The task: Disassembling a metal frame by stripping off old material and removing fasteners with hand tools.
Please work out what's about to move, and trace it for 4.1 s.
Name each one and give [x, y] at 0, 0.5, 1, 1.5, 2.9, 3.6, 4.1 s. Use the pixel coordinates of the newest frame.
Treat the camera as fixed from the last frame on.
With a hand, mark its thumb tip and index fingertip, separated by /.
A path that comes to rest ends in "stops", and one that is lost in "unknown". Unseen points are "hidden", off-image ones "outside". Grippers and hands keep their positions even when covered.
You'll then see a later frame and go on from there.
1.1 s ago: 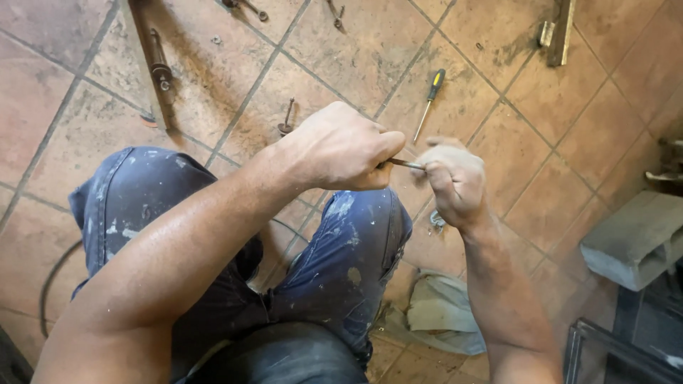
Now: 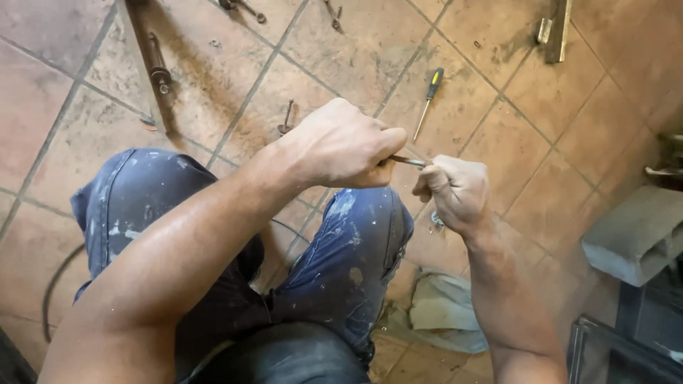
long metal bolt with fittings: [393, 159] [392, 149] [313, 139] [295, 131] hidden hidden hidden
black and yellow screwdriver: [430, 99] [430, 99] [430, 99] [406, 107] hidden hidden hidden
left hand: [389, 172]/[380, 151] [384, 163]/[378, 145] [309, 152]/[299, 150] [289, 141]/[283, 145] unknown
right hand: [422, 169]/[417, 179] [431, 134]/[415, 166] [409, 130]/[422, 125] [398, 136]/[412, 141] unknown

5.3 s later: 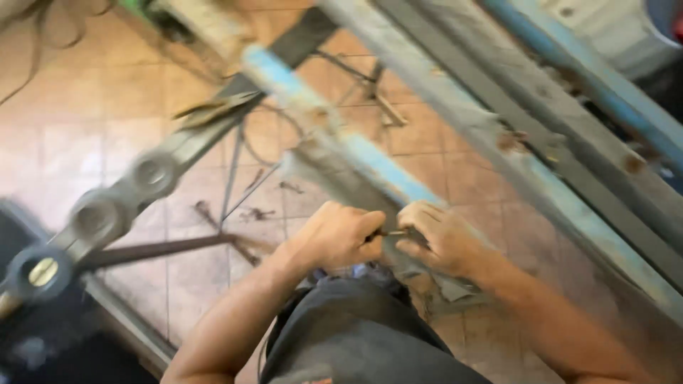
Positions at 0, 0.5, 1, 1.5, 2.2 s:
long metal bolt with fittings: [383, 233] [208, 225] [56, 244] [60, 262] [53, 280]
yellow-handled pliers: [218, 109] [218, 109] [230, 128] [235, 275] [205, 253]
left hand: [384, 246]/[371, 234] [208, 204]/[210, 201] [27, 228]/[53, 236] [24, 242]/[59, 253] [8, 258]/[53, 273]
right hand: [398, 232]/[407, 233] [246, 131]/[246, 115] [236, 131]/[236, 117] [223, 292]/[228, 281] [216, 270]/[205, 247]

